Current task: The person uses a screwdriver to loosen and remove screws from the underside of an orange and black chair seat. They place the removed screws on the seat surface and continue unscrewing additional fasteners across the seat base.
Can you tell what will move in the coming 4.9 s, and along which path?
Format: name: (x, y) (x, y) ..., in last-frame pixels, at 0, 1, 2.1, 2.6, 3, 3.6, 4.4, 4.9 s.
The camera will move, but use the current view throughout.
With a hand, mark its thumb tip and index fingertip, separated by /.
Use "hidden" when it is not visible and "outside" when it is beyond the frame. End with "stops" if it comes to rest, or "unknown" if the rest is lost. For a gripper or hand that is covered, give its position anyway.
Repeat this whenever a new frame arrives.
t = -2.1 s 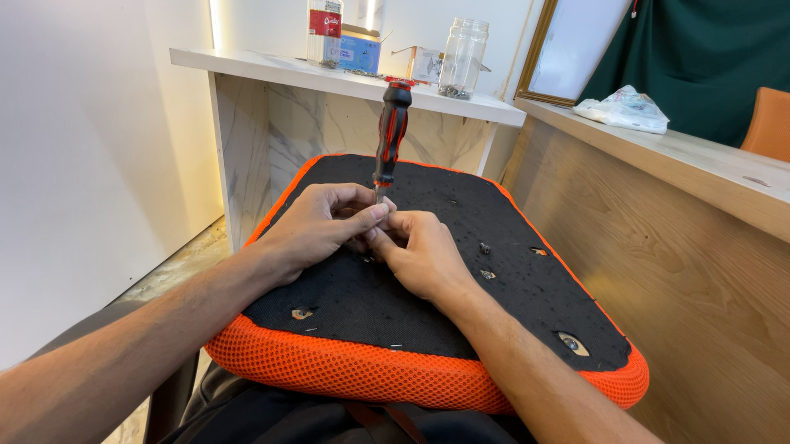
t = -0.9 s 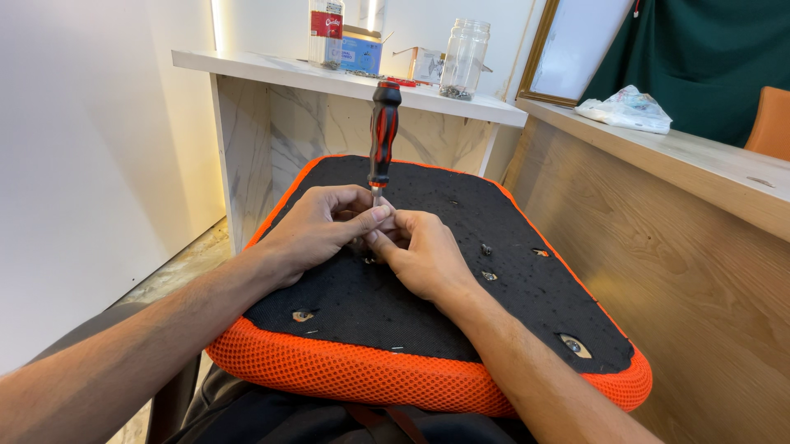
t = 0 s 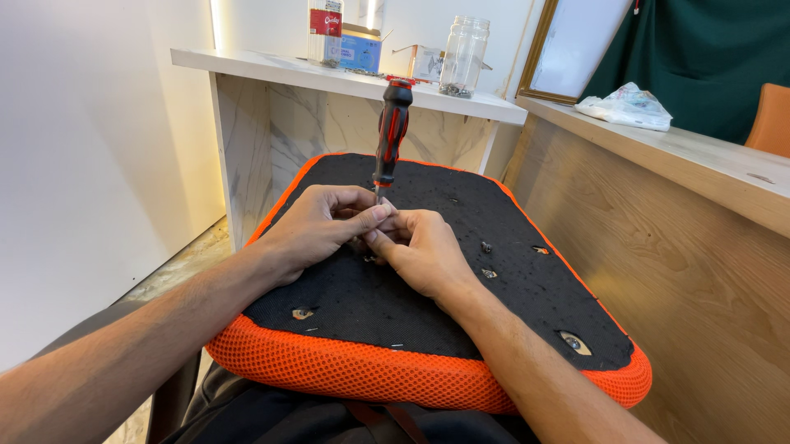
red and black screwdriver: (388, 154) (397, 156) (400, 158) (408, 163) (391, 152) (349, 151) (342, 157) (388, 133)
left hand: (384, 210)/(392, 217) (380, 210)/(389, 214) (385, 213)/(388, 221) (384, 210)/(391, 216) (380, 202)/(385, 209) (376, 198)/(377, 209) (362, 176)/(375, 177) (366, 188)/(379, 181)
right hand: (366, 234)/(365, 236) (365, 231)/(361, 235) (364, 230)/(359, 229) (364, 229)/(360, 226) (361, 231)/(374, 240) (361, 234)/(370, 237) (359, 235)/(363, 242) (381, 204)/(367, 212)

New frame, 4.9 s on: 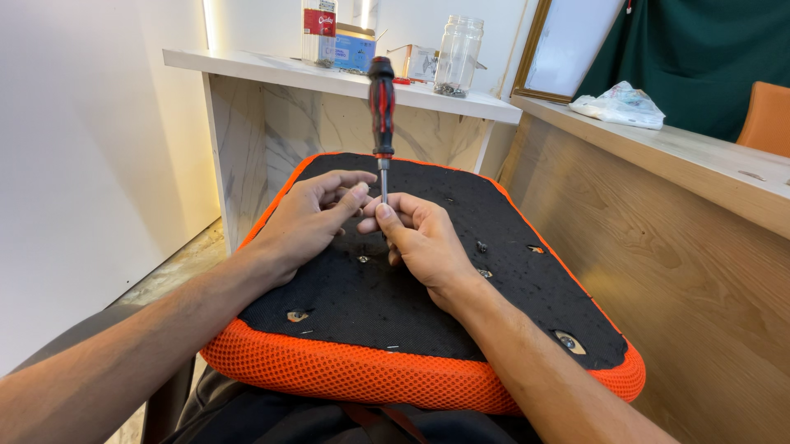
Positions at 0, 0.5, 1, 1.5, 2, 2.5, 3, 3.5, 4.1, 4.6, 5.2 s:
red and black screwdriver: (383, 133) (429, 194) (513, 188) (567, 221) (545, 257) (531, 243) (535, 231) (512, 225) (426, 216) (370, 217) (383, 222)
orange and black chair seat: (418, 277) (418, 277) (418, 277) (418, 277) (400, 280) (392, 275) stops
left hand: (361, 189)/(374, 182) (368, 208)/(377, 198) (386, 253)/(392, 233) (356, 234)/(304, 201) (328, 218)/(288, 197) (412, 239)/(410, 204) (441, 257)/(450, 248) (449, 259)/(459, 242) (404, 173)/(410, 193) (365, 164)/(378, 191) (387, 167)/(392, 196)
right hand: (377, 205)/(362, 213) (408, 188)/(408, 202) (527, 160)/(514, 185) (548, 216)/(553, 236) (522, 258)/(521, 268) (510, 246)/(514, 261) (516, 218)/(509, 237) (504, 218)/(493, 233) (460, 206)/(442, 207) (452, 253)/(448, 244) (479, 249)/(481, 240)

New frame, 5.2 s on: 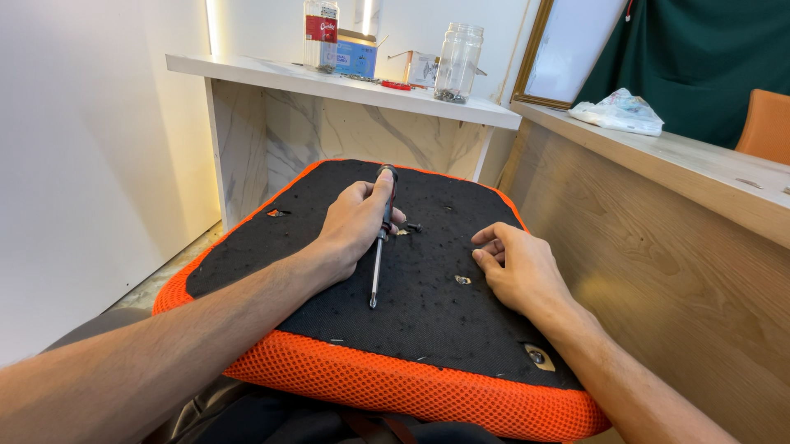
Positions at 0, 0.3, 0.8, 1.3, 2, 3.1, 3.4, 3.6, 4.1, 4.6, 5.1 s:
red and black screwdriver: (383, 226) (383, 226) (382, 226) (383, 227) (383, 228) (384, 228) (384, 227) (385, 227) (388, 227) (415, 221) (431, 229)
dark metal screw: hidden hidden hidden (543, 245) (527, 254) (535, 255) (533, 256) (527, 257) stops
left hand: (386, 171)/(392, 200) (389, 173)/(392, 200) (389, 174)/(392, 200) (391, 175)/(392, 201) (392, 176)/(393, 203) (392, 175)/(394, 203) (392, 176)/(393, 203) (392, 175)/(393, 203) (394, 182)/(401, 203) (425, 192)/(418, 178) (428, 186)/(410, 182)
right hand: (478, 253)/(480, 244) (492, 256)/(497, 254) (503, 244)/(519, 251) (552, 242)/(540, 247) (536, 253)/(523, 254) (546, 251)/(536, 256) (545, 251)/(536, 258) (535, 255)/(532, 262) (544, 225)/(540, 236) (406, 242)/(392, 257) (422, 246)/(420, 264)

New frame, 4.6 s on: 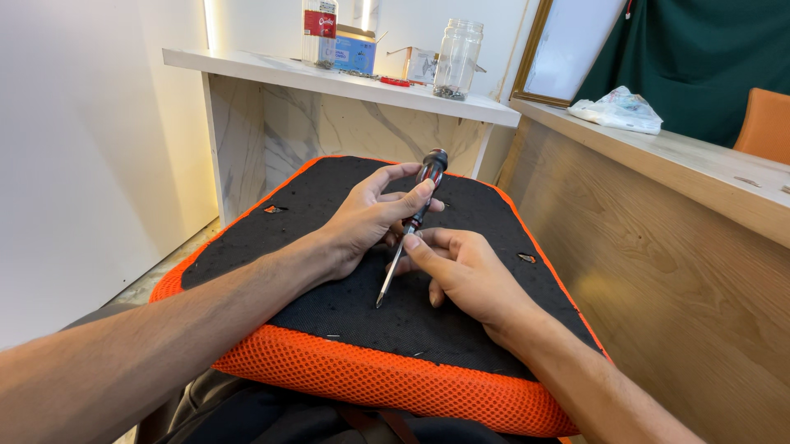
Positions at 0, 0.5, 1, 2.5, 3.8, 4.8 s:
red and black screwdriver: (415, 217) (431, 225) (598, 179) (576, 190) stops
left hand: (425, 187)/(418, 174) (428, 181)/(409, 178) (463, 305)/(460, 259) (462, 302)/(455, 277) unknown
right hand: (405, 238)/(391, 252) (421, 242)/(419, 260) (574, 195)/(561, 194) (549, 223)/(546, 214) (547, 222)/(550, 218) (550, 224)/(557, 217)

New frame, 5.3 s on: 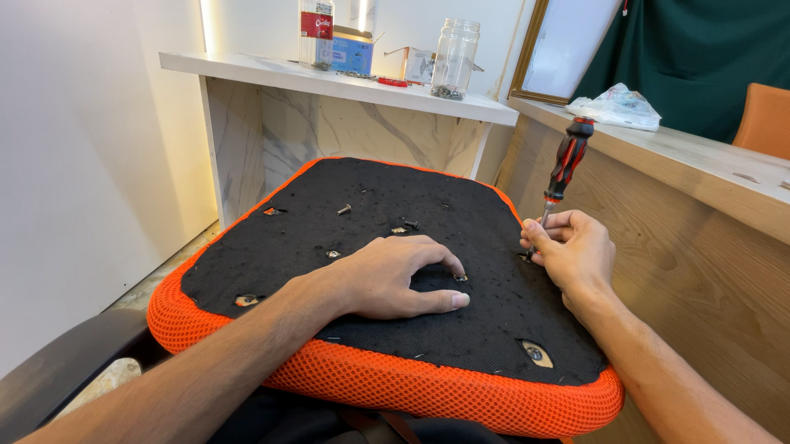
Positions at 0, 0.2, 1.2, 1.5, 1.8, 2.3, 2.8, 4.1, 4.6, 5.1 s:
left hand: (461, 305)/(453, 279) (460, 304)/(453, 279) (458, 297)/(451, 275) (424, 228)/(416, 206) (333, 200)/(287, 176) (308, 210)/(255, 222) (372, 224)/(339, 184) (485, 284)/(462, 254) stops
right hand: (529, 222)/(537, 225) (530, 222)/(533, 223) (535, 221)/(535, 219) (532, 220)/(537, 219) (541, 215)/(535, 211) (536, 219)/(538, 220) (540, 216)/(535, 215) (539, 218)/(537, 215) (541, 216)/(533, 208) (541, 215)/(537, 214)

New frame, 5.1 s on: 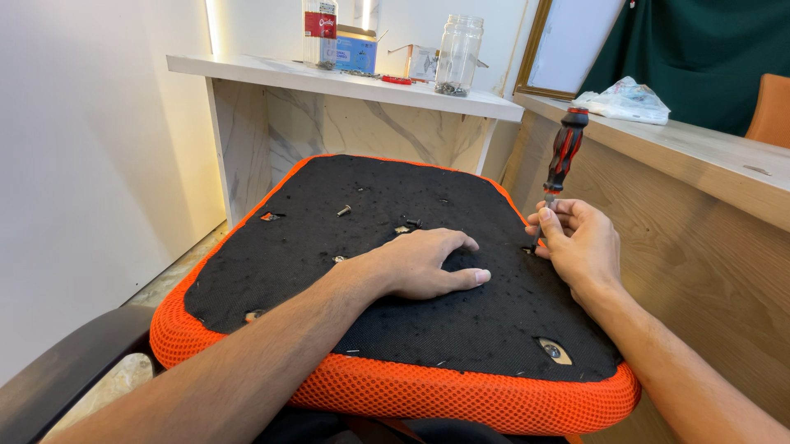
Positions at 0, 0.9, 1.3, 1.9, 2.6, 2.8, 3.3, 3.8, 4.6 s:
red and black screwdriver: (557, 176) (580, 186) (563, 181) (568, 178) (561, 177) (556, 177) (559, 178) (565, 178) (558, 176)

